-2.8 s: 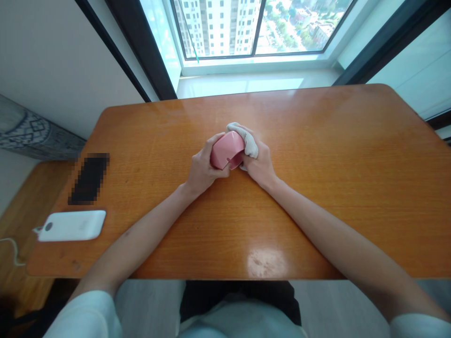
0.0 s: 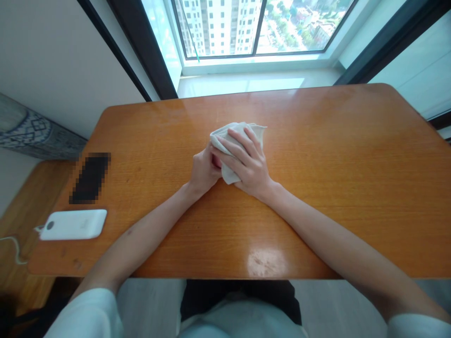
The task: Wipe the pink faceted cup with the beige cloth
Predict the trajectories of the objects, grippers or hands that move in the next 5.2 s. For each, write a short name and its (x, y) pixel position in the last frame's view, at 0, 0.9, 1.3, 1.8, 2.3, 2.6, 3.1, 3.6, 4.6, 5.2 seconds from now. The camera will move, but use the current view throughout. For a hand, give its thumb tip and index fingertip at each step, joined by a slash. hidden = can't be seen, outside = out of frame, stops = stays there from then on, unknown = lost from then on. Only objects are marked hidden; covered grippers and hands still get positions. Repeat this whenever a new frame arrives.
pink faceted cup: (218, 161) (219, 159) (219, 158) (217, 162) (220, 156) (224, 152) (230, 150) (221, 158) (220, 156) (215, 161)
beige cloth: (234, 149) (231, 152) (234, 150) (233, 150) (234, 148) (239, 144) (249, 139) (235, 147) (235, 149) (231, 152)
right hand: (228, 164)/(214, 148) (228, 166)/(212, 153) (231, 161)/(218, 145) (229, 164)/(215, 149) (232, 162)/(220, 145) (236, 157)/(225, 137) (244, 147)/(235, 129) (232, 159)/(221, 146) (232, 164)/(220, 145) (230, 169)/(215, 154)

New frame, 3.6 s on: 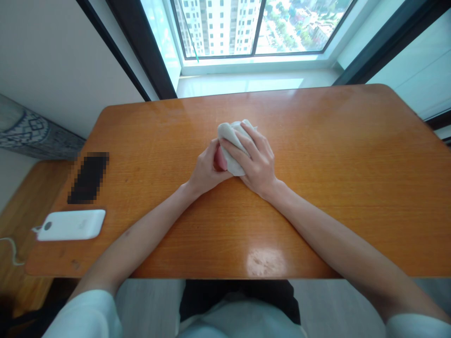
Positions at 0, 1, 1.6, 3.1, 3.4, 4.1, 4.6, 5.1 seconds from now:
pink faceted cup: (221, 158) (219, 156) (214, 161) (222, 151) (216, 156) (222, 151) (221, 150) (230, 150)
beige cloth: (235, 146) (234, 149) (230, 152) (238, 141) (230, 150) (238, 138) (237, 139) (251, 134)
left hand: (240, 168)/(228, 146) (236, 162)/(223, 143) (232, 161)/(222, 147) (230, 161)/(222, 140) (230, 161)/(222, 144) (230, 160)/(221, 140) (230, 161)/(220, 140) (239, 166)/(226, 146)
right hand: (231, 159)/(220, 146) (232, 164)/(220, 144) (229, 169)/(214, 153) (235, 154)/(223, 134) (230, 163)/(215, 147) (236, 152)/(226, 132) (235, 152)/(224, 132) (247, 149)/(242, 127)

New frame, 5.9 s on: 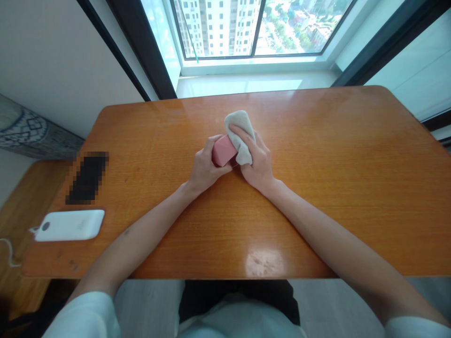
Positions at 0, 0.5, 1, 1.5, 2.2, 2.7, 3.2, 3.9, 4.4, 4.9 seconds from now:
beige cloth: (240, 136) (229, 153) (243, 140) (247, 138) (241, 137) (233, 147) (243, 136) (233, 149) (233, 147) (235, 144)
left hand: (232, 162)/(223, 141) (229, 162)/(218, 160) (228, 164)/(223, 140) (227, 164)/(224, 140) (228, 163)/(222, 141) (229, 161)/(222, 146) (229, 161)/(221, 139) stops
right hand: (239, 151)/(229, 129) (224, 171)/(205, 166) (241, 157)/(233, 129) (243, 152)/(235, 130) (240, 153)/(231, 128) (232, 160)/(217, 140) (240, 154)/(233, 127) (230, 163)/(216, 147) (231, 161)/(218, 141) (233, 157)/(223, 135)

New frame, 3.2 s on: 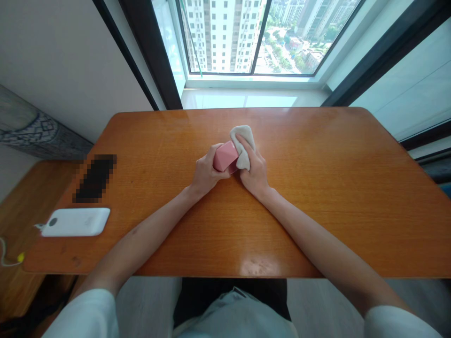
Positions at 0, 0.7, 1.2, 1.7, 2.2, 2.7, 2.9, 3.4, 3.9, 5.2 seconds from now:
pink faceted cup: (226, 157) (219, 161) (219, 160) (221, 159) (221, 158) (224, 157) (228, 156) (229, 157) (220, 164) (222, 157)
beige cloth: (243, 146) (234, 156) (234, 155) (236, 152) (236, 153) (240, 149) (245, 148) (248, 146) (235, 153) (238, 149)
right hand: (240, 161)/(234, 138) (231, 169)/(220, 154) (232, 167)/(221, 149) (233, 163)/(225, 144) (232, 164)/(223, 147) (236, 162)/(228, 142) (240, 162)/(235, 139) (241, 159)/(237, 139) (231, 165)/(217, 157) (234, 160)/(226, 141)

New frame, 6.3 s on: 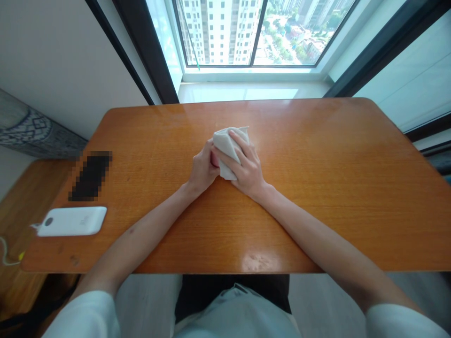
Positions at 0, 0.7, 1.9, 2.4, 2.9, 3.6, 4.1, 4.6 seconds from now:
pink faceted cup: (215, 157) (224, 150) (218, 162) (225, 152) (225, 152) (225, 151) (222, 152) hidden
beige cloth: (230, 150) (242, 139) (229, 149) (242, 139) (226, 153) (241, 138) (241, 142) (225, 157)
left hand: (228, 159)/(221, 145) (227, 161)/(221, 139) (235, 168)/(222, 142) (230, 165)/(222, 138) (223, 164)/(217, 159) (230, 163)/(222, 138) (229, 164)/(221, 139) (225, 161)/(221, 160)
right hand: (227, 163)/(211, 151) (238, 152)/(232, 131) (227, 159)/(213, 146) (238, 154)/(232, 130) (221, 168)/(206, 164) (238, 156)/(230, 133) (236, 159)/(230, 134) (221, 178)/(204, 173)

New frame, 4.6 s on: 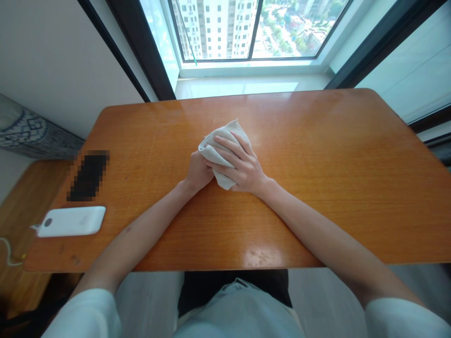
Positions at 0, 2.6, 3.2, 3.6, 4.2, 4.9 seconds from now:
beige cloth: (223, 153) (239, 133) (236, 138) (234, 141) (238, 136) (243, 133)
right hand: (220, 175)/(202, 170) (236, 149)/(227, 126) (228, 152)/(223, 132) (230, 153)/(218, 137) (234, 152)/(224, 129) (239, 146)/(229, 132)

